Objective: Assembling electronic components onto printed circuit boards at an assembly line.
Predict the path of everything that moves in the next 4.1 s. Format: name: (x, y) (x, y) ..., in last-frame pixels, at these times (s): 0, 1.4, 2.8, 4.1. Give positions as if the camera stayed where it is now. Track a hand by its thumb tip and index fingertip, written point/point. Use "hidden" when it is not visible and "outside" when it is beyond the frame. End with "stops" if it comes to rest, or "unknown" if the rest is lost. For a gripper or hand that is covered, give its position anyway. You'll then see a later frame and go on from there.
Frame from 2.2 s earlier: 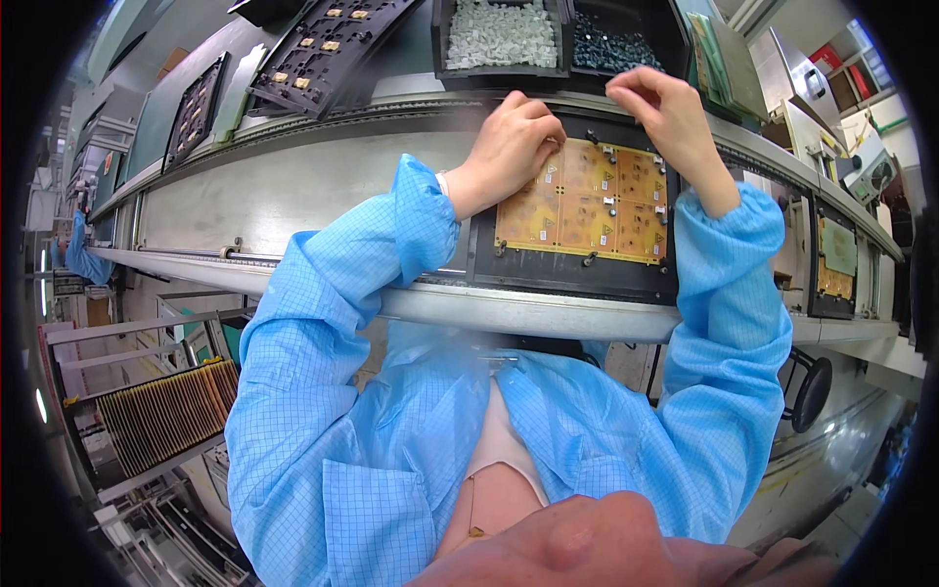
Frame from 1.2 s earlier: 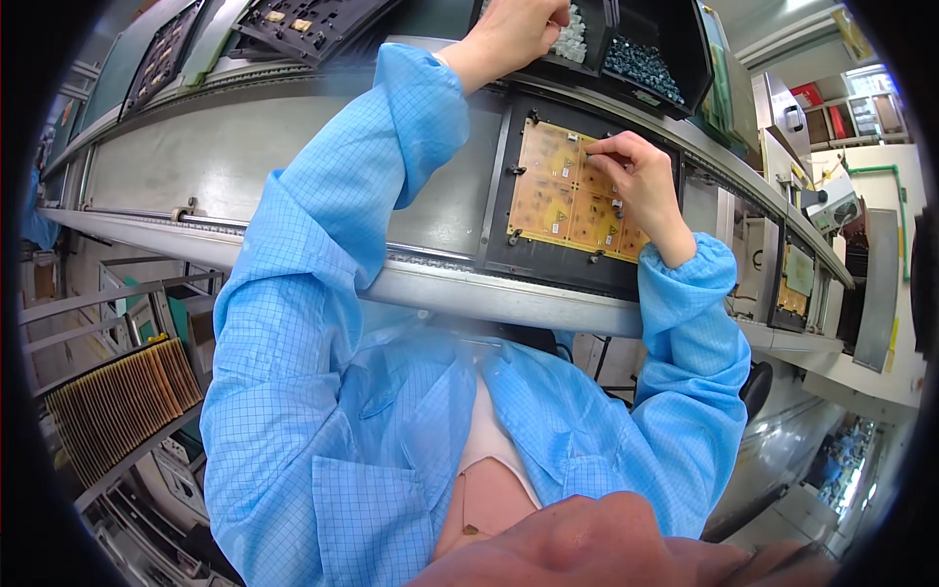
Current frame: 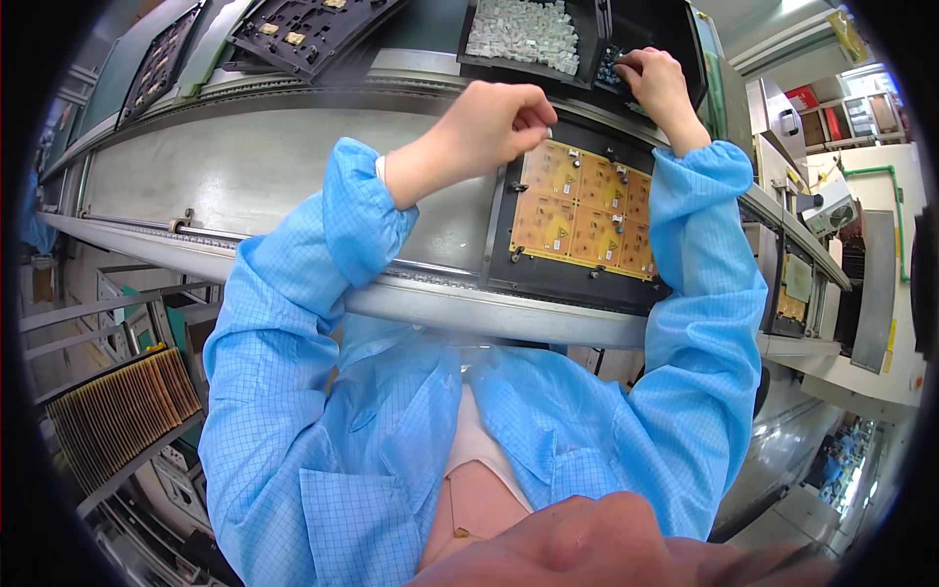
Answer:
small white connector: (549, 132) (560, 168) hidden hidden
small dark capacitor: (615, 65) (591, 169) (584, 199) hidden
left hand: (547, 132)/(549, 120) (551, 167)/(548, 160) (527, 216)/(524, 206) (204, 59)/(176, 60)
right hand: (620, 63)/(621, 57) (597, 173)/(593, 161) (593, 201)/(597, 196) (635, 159)/(628, 171)

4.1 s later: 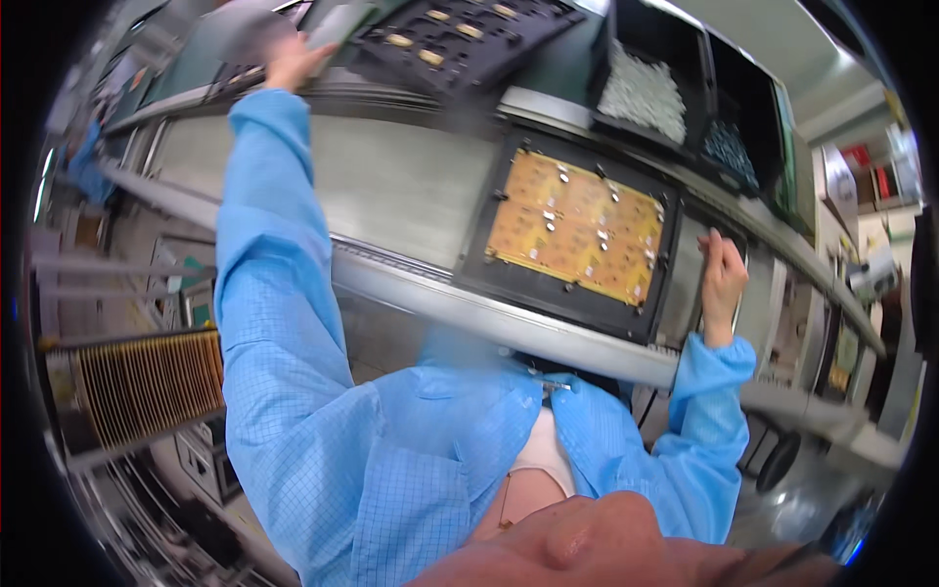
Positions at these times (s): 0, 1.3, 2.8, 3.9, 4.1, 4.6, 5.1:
green cover plate: (337, 29) outside (642, 215) (621, 212) (611, 215) stops
left hand: (334, 45)/(302, 37) (329, 18)/(342, 1) (558, 219)/(609, 168) (561, 226)/(607, 175) (556, 226)/(598, 173) (516, 195)/(518, 188) (530, 208)/(529, 199)
right hand: (715, 235)/(706, 244) (712, 210)/(729, 184) (733, 223)/(708, 210) (660, 253)/(670, 245) (660, 256)/(669, 247) (572, 250)/(581, 168) (579, 239)/(591, 166)

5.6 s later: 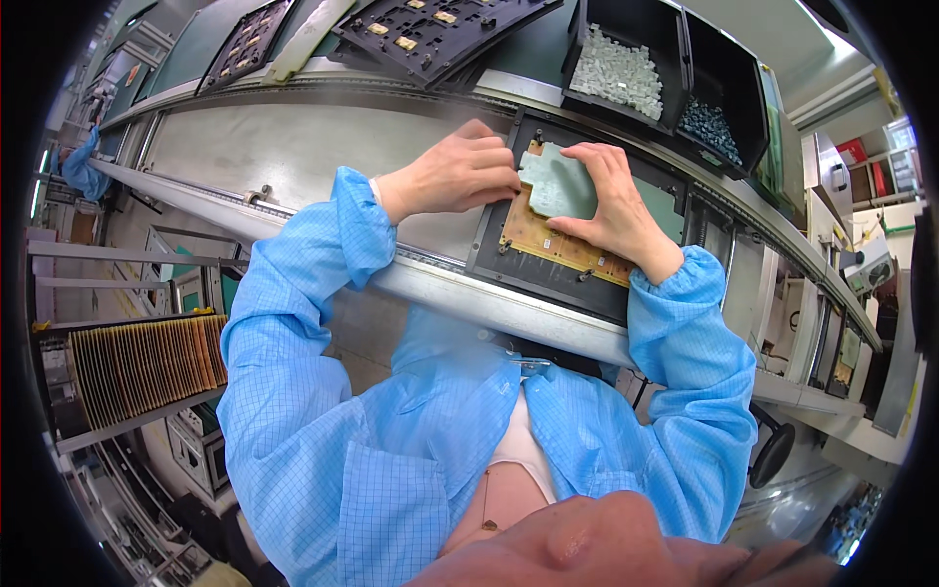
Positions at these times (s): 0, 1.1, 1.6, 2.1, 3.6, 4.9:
black carrier with yellow circuit board: (582, 216) (697, 254) (697, 263) (715, 274) (715, 274) hidden
green cover plate: (599, 192) (705, 241) (709, 240) (721, 264) (721, 264) hidden
empty black carrier tray: (433, 22) (433, 22) (433, 22) (449, 23) (574, 219) (470, 179)
left hand: (507, 194)/(511, 187) (608, 238)/(615, 215) (576, 199)/(585, 184) (408, 60)/(367, 62) (488, 200)/(493, 167) (339, 556)/(341, 582)
right hand: (559, 219)/(567, 150) (658, 255)/(683, 199) (667, 246)/(685, 194) (590, 305)/(605, 293) (670, 236)/(657, 227) (668, 185)/(671, 186)

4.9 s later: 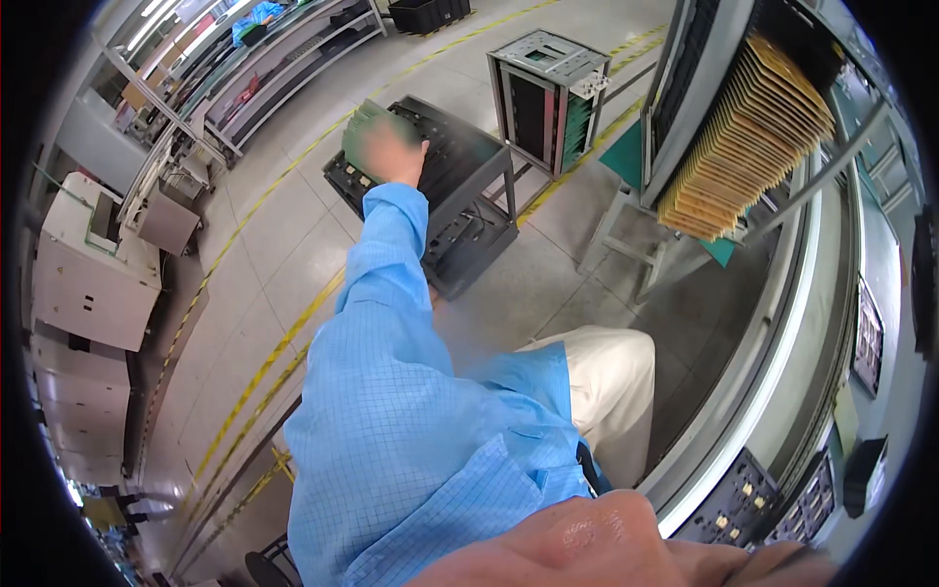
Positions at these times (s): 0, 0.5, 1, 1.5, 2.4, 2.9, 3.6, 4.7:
stack of green cover plates: (376, 136) (352, 134) (540, 236) (816, 387) (840, 398) hidden hidden hidden
stack of black carrier trays: (403, 158) (403, 158) (403, 158) (403, 158) (403, 158) (403, 158) (403, 158) (470, 198)
left hand: (423, 140)/(385, 118) (354, 125)/(335, 118) (525, 204)/(537, 194) (860, 368)/(853, 352) (711, 263)/(721, 259) (491, 172)/(482, 128) (420, 190)/(394, 193) (439, 213)/(431, 219)
right hand: outside (771, 559)/(772, 561) (686, 329)/(676, 325) (852, 390)/(841, 373) (861, 388)/(862, 378) (879, 389)/(877, 403) (591, 145)/(589, 142) (544, 162)/(540, 186)

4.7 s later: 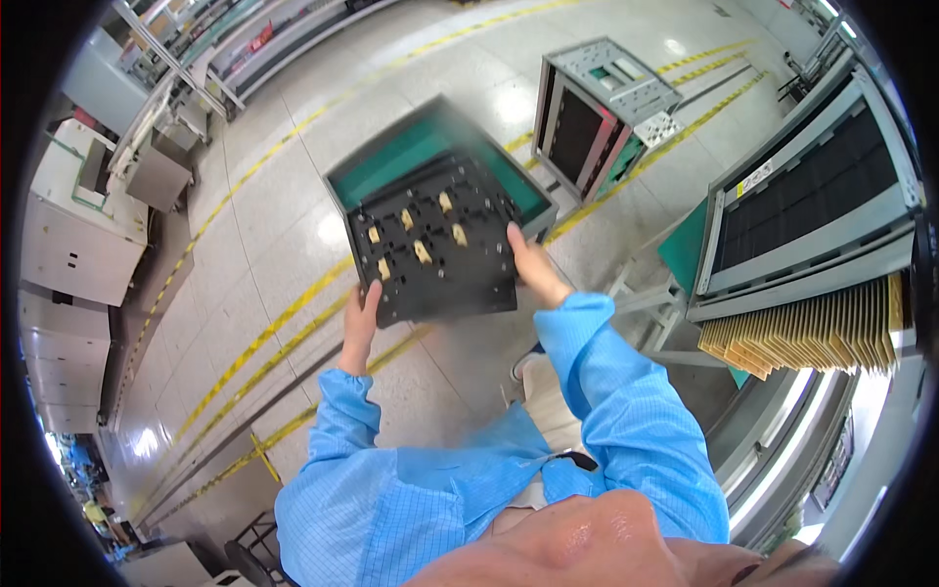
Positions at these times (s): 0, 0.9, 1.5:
stack of black carrier trays: (431, 239) (648, 322) (761, 375)
left hand: (375, 285)/(371, 280) (556, 309)/(555, 291) (749, 376)/(726, 354)
right hand: (511, 233)/(505, 252) (696, 373)/(675, 368) (793, 418)/(783, 414)

